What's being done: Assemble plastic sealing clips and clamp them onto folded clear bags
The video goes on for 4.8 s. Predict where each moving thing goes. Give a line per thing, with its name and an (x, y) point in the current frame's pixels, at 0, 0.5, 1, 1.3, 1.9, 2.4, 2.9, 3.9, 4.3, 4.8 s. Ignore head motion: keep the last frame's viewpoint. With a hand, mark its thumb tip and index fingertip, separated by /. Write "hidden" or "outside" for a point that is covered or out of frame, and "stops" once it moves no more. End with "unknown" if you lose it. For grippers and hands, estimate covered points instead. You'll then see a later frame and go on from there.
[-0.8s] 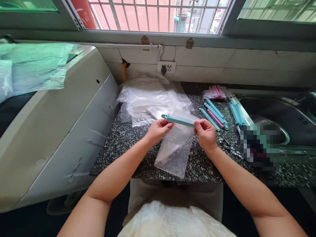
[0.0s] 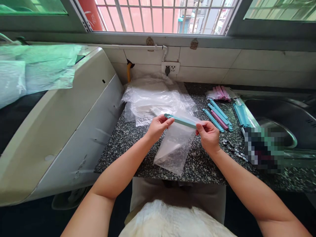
teal sealing clip: (181, 122) (179, 127) (181, 135) (181, 136) (180, 135) (180, 135) (181, 135) (182, 123) (191, 115) (202, 104)
folded clear plastic bag: (176, 145) (167, 143) (165, 149) (164, 148) (164, 148) (164, 148) (164, 148) (174, 142) (183, 134) (193, 121)
left hand: (175, 119)/(171, 123) (174, 120)/(170, 123) (180, 130)/(176, 131) (180, 129)/(175, 130) (180, 127)/(173, 131) (179, 127)/(172, 131) (179, 125)/(171, 131) (177, 124)/(174, 128) (181, 127)/(177, 132) (181, 126)/(176, 132)
right hand: (197, 124)/(198, 127) (186, 132)/(187, 128) (182, 139)/(184, 140) (181, 139)/(184, 140) (181, 140)/(183, 141) (180, 140)/(183, 140) (181, 139)/(183, 140) (191, 129)/(196, 133) (202, 121)/(204, 127) (215, 109)/(215, 116)

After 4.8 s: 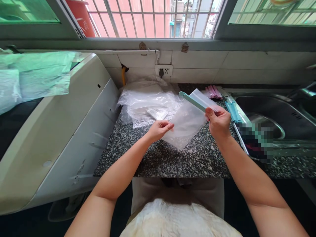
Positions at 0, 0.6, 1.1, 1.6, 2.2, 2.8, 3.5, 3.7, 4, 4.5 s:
teal sealing clip: (194, 103) (195, 96) (166, 113) (162, 106) (158, 103) (153, 99) (170, 117) (176, 126) (177, 127) (184, 124)
folded clear plastic bag: (187, 120) (187, 116) (168, 134) (165, 124) (163, 121) (161, 116) (166, 138) (168, 148) (168, 149) (177, 145)
left hand: (176, 125)/(172, 131) (174, 124)/(160, 130) (159, 111)/(161, 117) (151, 105)/(153, 111) (146, 102)/(148, 109) (141, 100)/(143, 107) (163, 114)/(161, 118) (173, 124)/(165, 128) (174, 126)/(167, 129) (179, 131)/(175, 131)
right hand: (206, 107)/(207, 113) (208, 99)/(209, 107) (177, 112)/(182, 117) (170, 121)/(175, 122) (171, 132)/(175, 134) (175, 136)/(177, 139) (187, 120)/(188, 114) (183, 125)/(184, 118) (183, 131)/(184, 125) (190, 129)/(191, 130)

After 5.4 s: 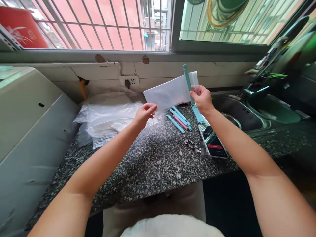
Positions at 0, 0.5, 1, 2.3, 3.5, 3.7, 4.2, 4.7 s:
teal sealing clip: (189, 84) (192, 85) (190, 92) (188, 97) stops
folded clear plastic bag: (170, 92) (178, 90) (178, 94) (175, 97) stops
left hand: (158, 105)/(156, 107) (165, 98)/(164, 100) (165, 98)/(166, 100) (165, 99)/(164, 101) (130, 97)/(129, 100) (107, 104)/(107, 107) (106, 125)/(107, 122) (103, 125)/(106, 127)
right hand: (187, 90)/(189, 88) (193, 90)/(195, 88) (190, 93)/(192, 91) (189, 99)/(192, 94) (175, 105)/(175, 104) (162, 117)/(160, 117) (139, 113)/(140, 112) (138, 110)/(139, 110)

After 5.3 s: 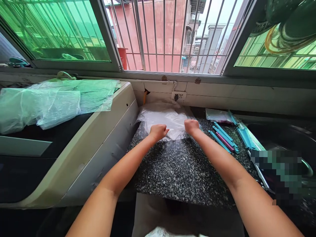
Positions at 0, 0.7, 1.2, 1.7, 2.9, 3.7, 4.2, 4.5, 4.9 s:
flat clear plastic bag: (173, 127) (182, 139) (187, 154) (195, 166) (191, 172) (188, 170) (187, 168) stops
left hand: (168, 129)/(164, 131) (182, 131)/(180, 135) (177, 128)/(179, 125) (182, 133)/(181, 136) (185, 139)/(180, 143) (182, 139)/(178, 141) (183, 139)/(177, 141) (185, 142)/(179, 143) (185, 141)/(179, 143)
right hand: (185, 124)/(185, 124) (193, 144)/(195, 148) (214, 159)/(212, 160) (231, 159)/(228, 160) (185, 143)/(187, 146) (189, 143)/(189, 145) stops

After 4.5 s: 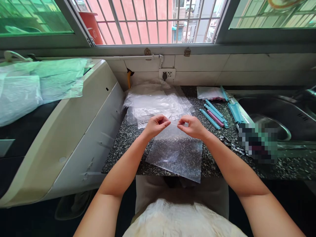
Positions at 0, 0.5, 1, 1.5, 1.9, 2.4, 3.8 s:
flat clear plastic bag: (176, 148) (175, 148) (173, 145) (173, 147) (173, 147) (172, 145) (167, 147)

